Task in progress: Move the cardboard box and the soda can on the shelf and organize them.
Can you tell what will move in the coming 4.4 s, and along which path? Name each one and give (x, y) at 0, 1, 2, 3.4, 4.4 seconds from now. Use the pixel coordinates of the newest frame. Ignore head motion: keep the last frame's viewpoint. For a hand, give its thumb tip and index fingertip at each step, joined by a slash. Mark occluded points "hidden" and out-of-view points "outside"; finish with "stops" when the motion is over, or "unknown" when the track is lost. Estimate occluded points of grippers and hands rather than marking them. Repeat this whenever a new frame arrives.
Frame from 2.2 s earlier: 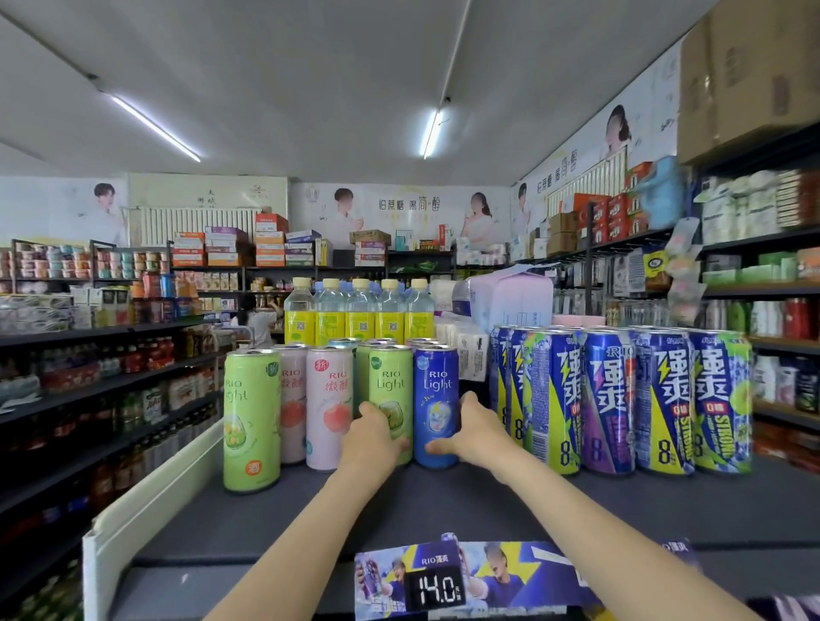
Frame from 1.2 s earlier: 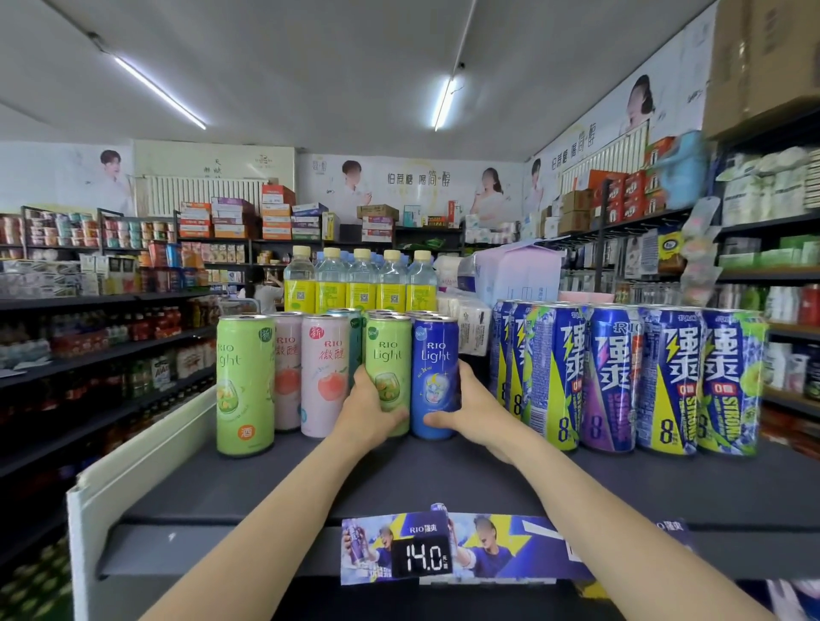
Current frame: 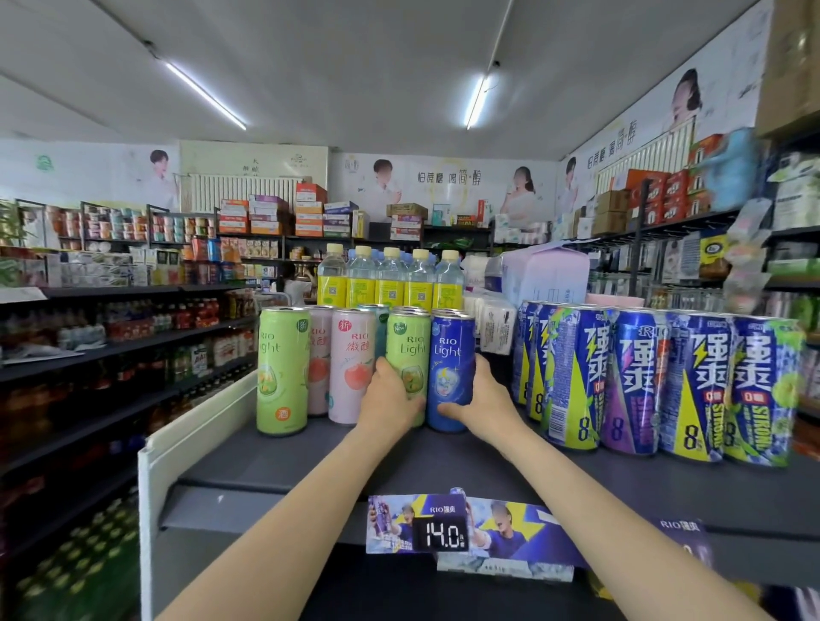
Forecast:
light green RIO can: (282, 371) (286, 367) (273, 364) (313, 361) (314, 363)
blue RIO can: (451, 373) (432, 386) stops
pink peach RIO can: (318, 361) (318, 361) (317, 361) (360, 365) (360, 365)
left hand: (422, 396)/(393, 369) (303, 393)/(258, 312) (293, 389)/(242, 318) (336, 390)/(291, 334) (334, 400)/(293, 360)
right hand: (437, 408)/(462, 355) (356, 338)/(349, 296) (302, 340)/(306, 307) (402, 355)/(408, 304) (404, 355)/(412, 304)

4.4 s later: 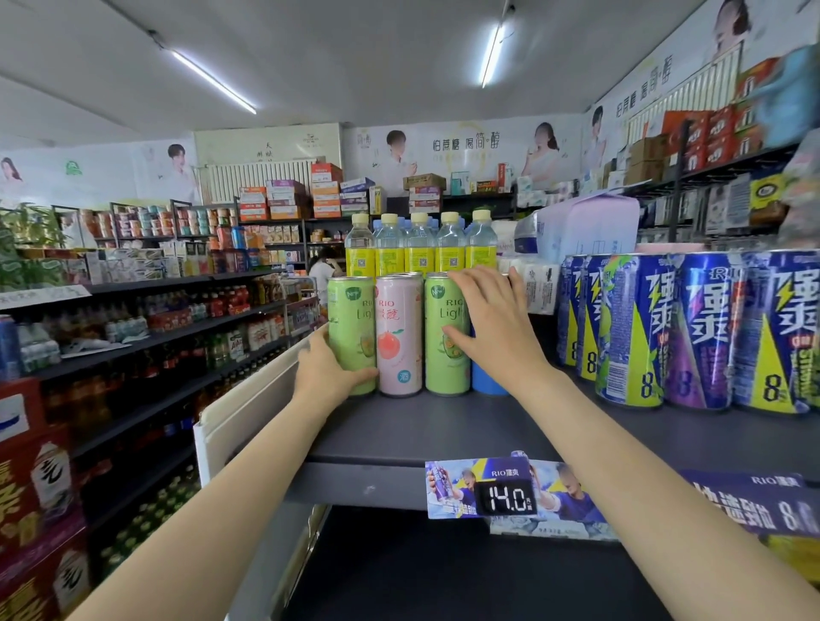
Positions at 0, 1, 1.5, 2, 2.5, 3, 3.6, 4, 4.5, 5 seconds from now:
blue RIO can: (488, 352) (488, 352) (488, 352) (488, 352) (488, 352) (499, 336) (503, 333) (521, 333) (510, 333) (511, 333)
left hand: (376, 370)/(330, 333) (372, 371)/(339, 331) (371, 373)/(338, 335) (375, 376)/(345, 339) (374, 349)/(363, 338) (413, 362)/(374, 341) (432, 300)/(439, 259) (465, 282)/(449, 270) (448, 278)/(458, 268) (471, 292)/(450, 278)
right hand: (446, 319)/(451, 264) (447, 320)/(452, 265) (449, 320)/(452, 267) (448, 322)/(452, 268) (457, 314)/(485, 255) (453, 335)/(509, 253) (480, 343)/(492, 305) (474, 342)/(504, 308) (486, 354)/(498, 315) (490, 354)/(499, 316)

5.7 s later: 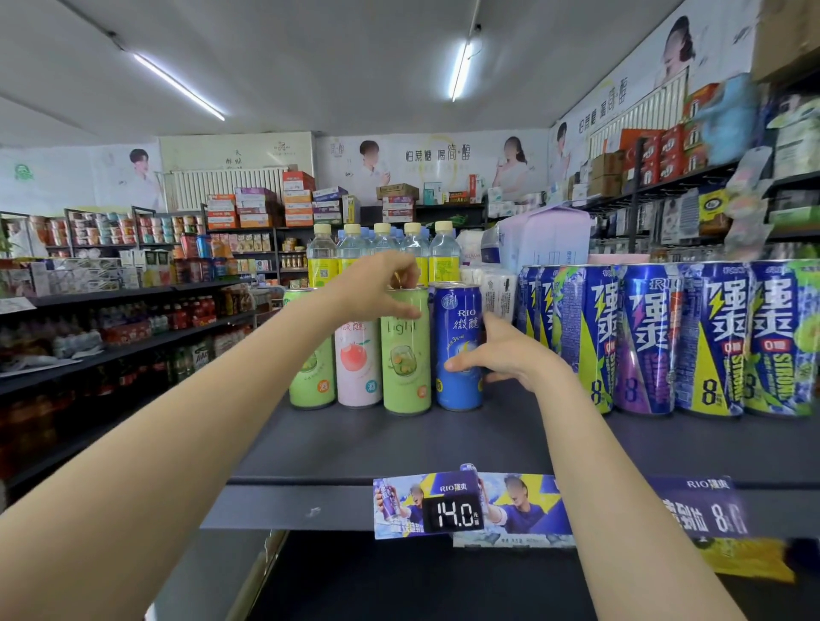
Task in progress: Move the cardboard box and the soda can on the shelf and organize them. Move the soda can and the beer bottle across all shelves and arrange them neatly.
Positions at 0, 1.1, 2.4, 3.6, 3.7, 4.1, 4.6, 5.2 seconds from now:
blue RIO can: (459, 348) (458, 348) (449, 346) (443, 357) stops
yellow beer multipack: hidden hidden hidden (702, 518) (702, 518) (702, 518) (681, 497) (684, 489)
left hand: (422, 312)/(412, 287) (419, 314)/(407, 282) (360, 354)/(286, 300) (411, 602)/(437, 570) outside/(484, 616) outside/(649, 567) (677, 589)/(643, 524) (683, 587)/(650, 521)
right hand: (444, 365)/(457, 328) (443, 367)/(455, 330) (427, 357)/(458, 297) (621, 598)/(623, 520) outside/(649, 602) (759, 601)/(800, 526) (723, 548)/(750, 527) (726, 534)/(751, 516)

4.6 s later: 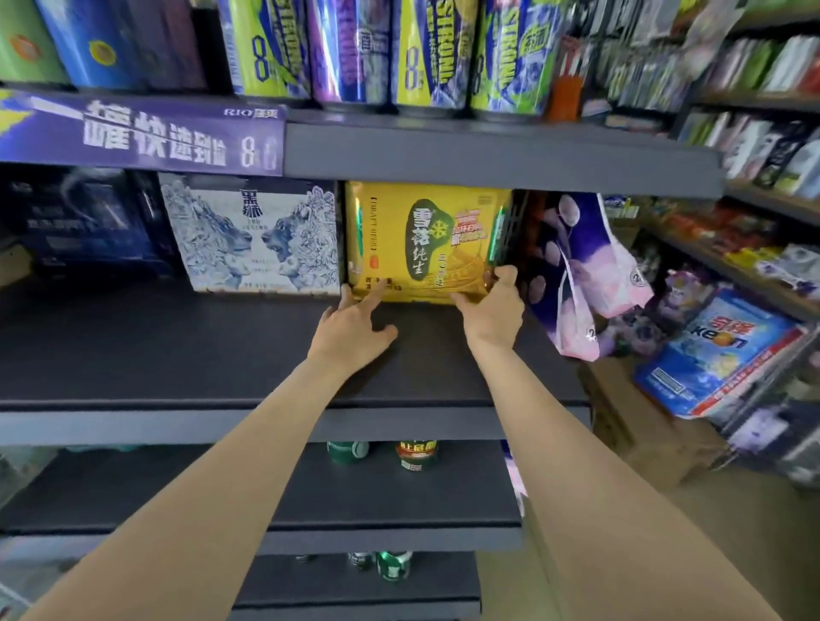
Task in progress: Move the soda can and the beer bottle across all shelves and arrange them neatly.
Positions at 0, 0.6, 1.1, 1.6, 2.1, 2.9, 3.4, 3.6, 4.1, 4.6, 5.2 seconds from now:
yellow beer multipack: (427, 242) (436, 238) (444, 236) (434, 237) stops
tall green Snow beer can: hidden hidden hidden hidden (284, 429) (284, 429) (284, 429) (284, 429) (290, 404) (281, 412) (277, 404)
tall green Snow beer can: (347, 451) (347, 451) (347, 451) (347, 451) (347, 451) (349, 408) (348, 415) (347, 421) (345, 411) (344, 412) (327, 412)
tall green red-topped Tsingtao can: (416, 453) (416, 453) (416, 453) (416, 453) (416, 453) (425, 415) (448, 393) (440, 410) stops
left hand: (393, 320)/(386, 269) (402, 319)/(397, 268) (330, 303)/(330, 261) (227, 305)/(221, 259) (163, 487)/(198, 467) (365, 444)/(325, 399) (365, 449)/(321, 402) (308, 437)/(290, 417) (316, 436)/(264, 402) (309, 442)/(262, 406) (296, 440)/(262, 412)
right hand: (457, 291)/(491, 274) (470, 282)/(501, 267) (472, 279)/(510, 259) (310, 292)/(336, 268) (309, 452)/(300, 422) (396, 451)/(429, 414) (424, 426)/(457, 401) (432, 426)/(472, 406) (321, 440)/(367, 404) (326, 436)/(362, 407) (313, 444)/(349, 407)

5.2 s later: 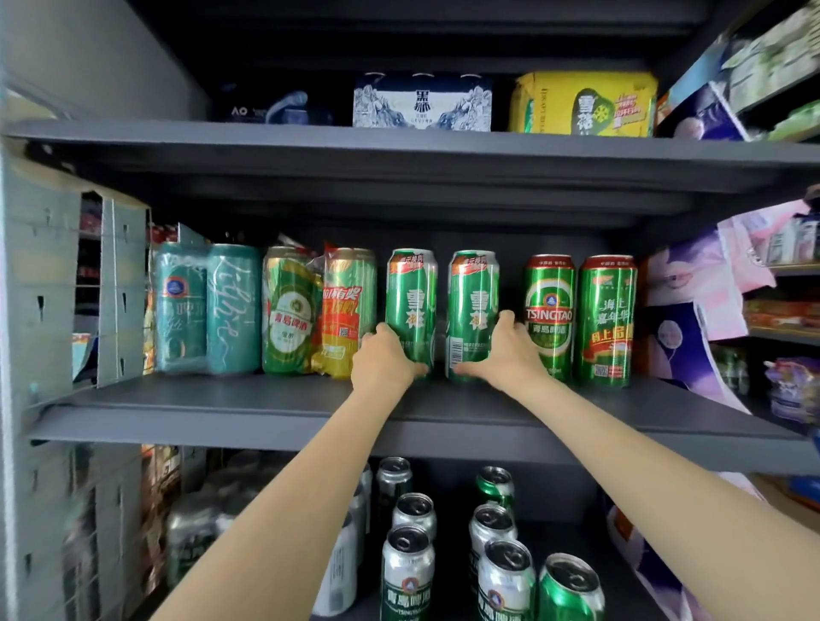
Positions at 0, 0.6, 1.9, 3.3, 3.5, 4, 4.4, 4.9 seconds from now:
tall green Snow beer can: (473, 314) (457, 314) stops
tall green red-topped Tsingtao can: (548, 318) (548, 318) (536, 319) (507, 318) stops
tall green red-topped Tsingtao can: (606, 320) (606, 320) (591, 321) (557, 319) (555, 320) (551, 320) (558, 317) (558, 317)
left hand: (427, 366)/(387, 335) (423, 360)/(379, 307) (553, 370)/(507, 339) (517, 367)/(487, 364) (518, 367)/(486, 361) (515, 363)/(483, 356) (499, 377)/(478, 369) (456, 606)/(462, 551)
right hand: (451, 367)/(492, 324) (441, 360)/(479, 321) (573, 362)/(594, 339) (537, 359)/(577, 329) (533, 358)/(574, 332) (532, 359)/(571, 333) (539, 380)/(570, 321) (571, 595)/(558, 515)

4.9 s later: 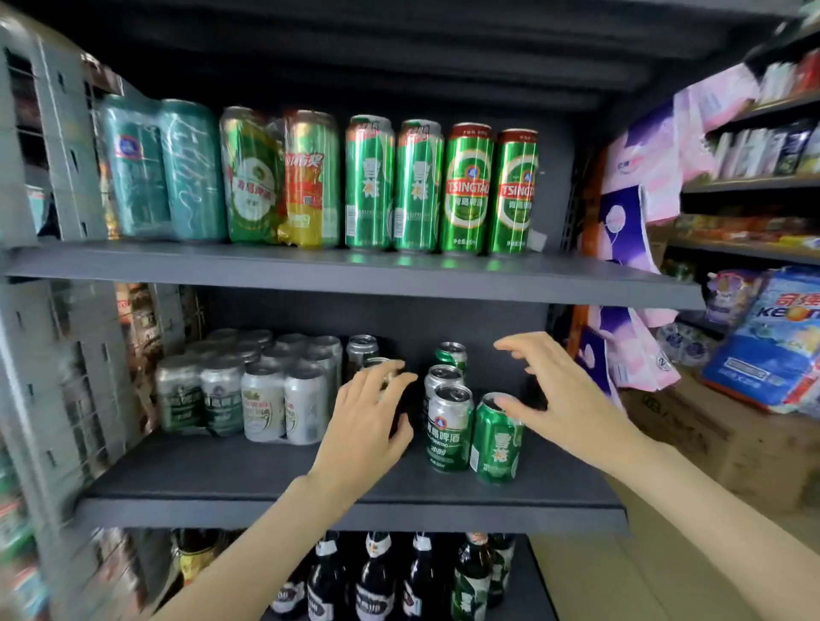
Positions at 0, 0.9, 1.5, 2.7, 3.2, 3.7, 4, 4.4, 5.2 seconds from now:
short silver and green beer can: (375, 414) (370, 417) (366, 420) (346, 410) (352, 405) stops
short silver and green beer can: (448, 428) (448, 428) (457, 433) (458, 431) (458, 431) (458, 431) (458, 431) (418, 416) (396, 408)
short silver and green beer can: (442, 383) (442, 383) (442, 383) (442, 383) (422, 397) (394, 380) (386, 367) stops
short green Snow beer can: (496, 438) (503, 421) (492, 408) stops
left hand: (404, 412)/(411, 379) (384, 420)/(367, 378) (381, 416)/(360, 381) (356, 405)/(343, 376) (356, 415)/(348, 369) (350, 429)/(346, 379) (346, 430)/(341, 378) (354, 402)/(349, 356) (347, 431)/(344, 380)
right hand: (492, 397)/(489, 344) (448, 397)/(435, 380) (445, 430)/(462, 401) (392, 386)/(388, 357) (417, 390)/(424, 368) (404, 376)/(397, 361) (424, 380)/(434, 365) (406, 417)/(405, 376) (380, 413)/(390, 355)

